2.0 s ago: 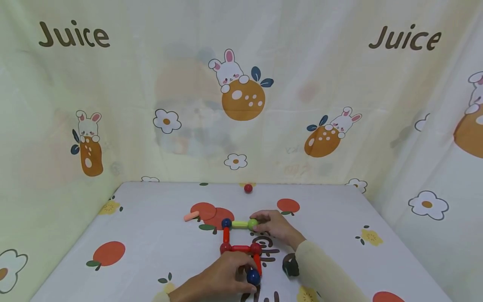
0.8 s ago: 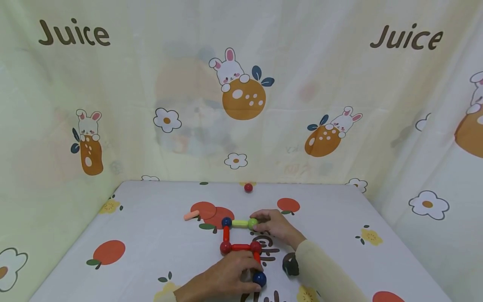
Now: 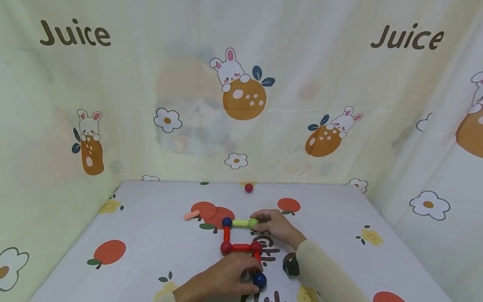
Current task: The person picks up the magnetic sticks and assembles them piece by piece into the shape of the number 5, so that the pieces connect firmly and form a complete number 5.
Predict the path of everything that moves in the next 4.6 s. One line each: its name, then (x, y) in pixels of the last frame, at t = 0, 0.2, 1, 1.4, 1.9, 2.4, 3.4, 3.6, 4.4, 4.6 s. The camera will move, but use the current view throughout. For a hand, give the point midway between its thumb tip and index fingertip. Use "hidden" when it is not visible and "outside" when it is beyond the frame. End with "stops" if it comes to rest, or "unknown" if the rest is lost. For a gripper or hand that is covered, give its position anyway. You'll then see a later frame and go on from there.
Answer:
left hand: (269, 277) (267, 275) (259, 259) (253, 248) (235, 228) (228, 223) (208, 211) (206, 210) (200, 210) (200, 211)

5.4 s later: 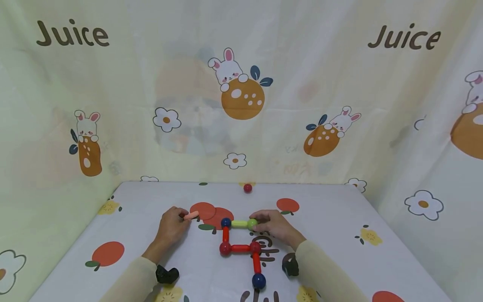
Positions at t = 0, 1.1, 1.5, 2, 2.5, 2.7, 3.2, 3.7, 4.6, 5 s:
pink magnetic stick: (191, 216) (194, 218) (199, 218) (205, 220) (209, 223) (212, 225) (222, 235) (229, 247) (236, 264) (239, 272)
left hand: (199, 214) (202, 216) (207, 217) (213, 220) (217, 221) (219, 224) (229, 233) (236, 243) (244, 259) (247, 268)

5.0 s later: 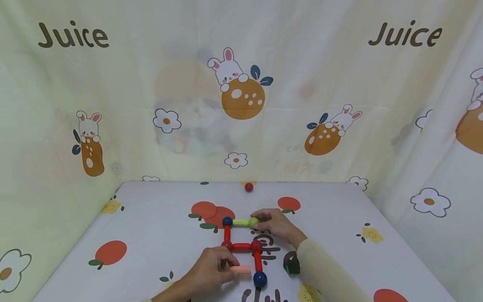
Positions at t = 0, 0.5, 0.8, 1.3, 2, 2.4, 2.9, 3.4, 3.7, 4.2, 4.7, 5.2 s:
pink magnetic stick: (241, 270) (243, 277) stops
left hand: (248, 266) (249, 273) (250, 273) (251, 275) (249, 262) (248, 249) (243, 229) (238, 215) (237, 208) (241, 196) (249, 189) (255, 185)

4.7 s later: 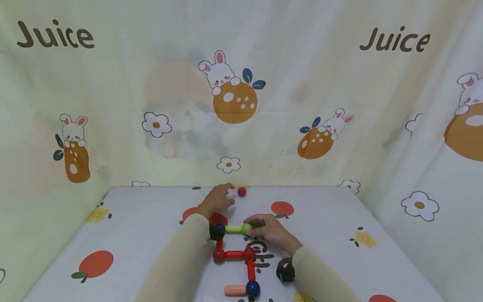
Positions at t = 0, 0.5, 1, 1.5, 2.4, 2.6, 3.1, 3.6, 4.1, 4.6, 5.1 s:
red magnetic ball: (241, 192) (241, 192) (241, 193) (236, 196) (219, 202) (214, 203) (210, 209) (207, 214) (206, 222) (210, 234) (213, 254)
left hand: (242, 194) (248, 189) (250, 192) (246, 197) (231, 203) (227, 203) (224, 206) (221, 212) (220, 220) (223, 233) (226, 252)

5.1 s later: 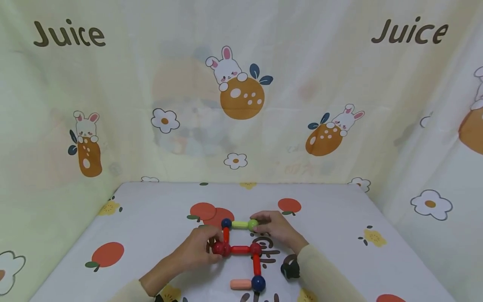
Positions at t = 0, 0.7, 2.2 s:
red magnetic ball: (219, 248) (221, 272) (225, 281)
left hand: (231, 247) (237, 271) (245, 281)

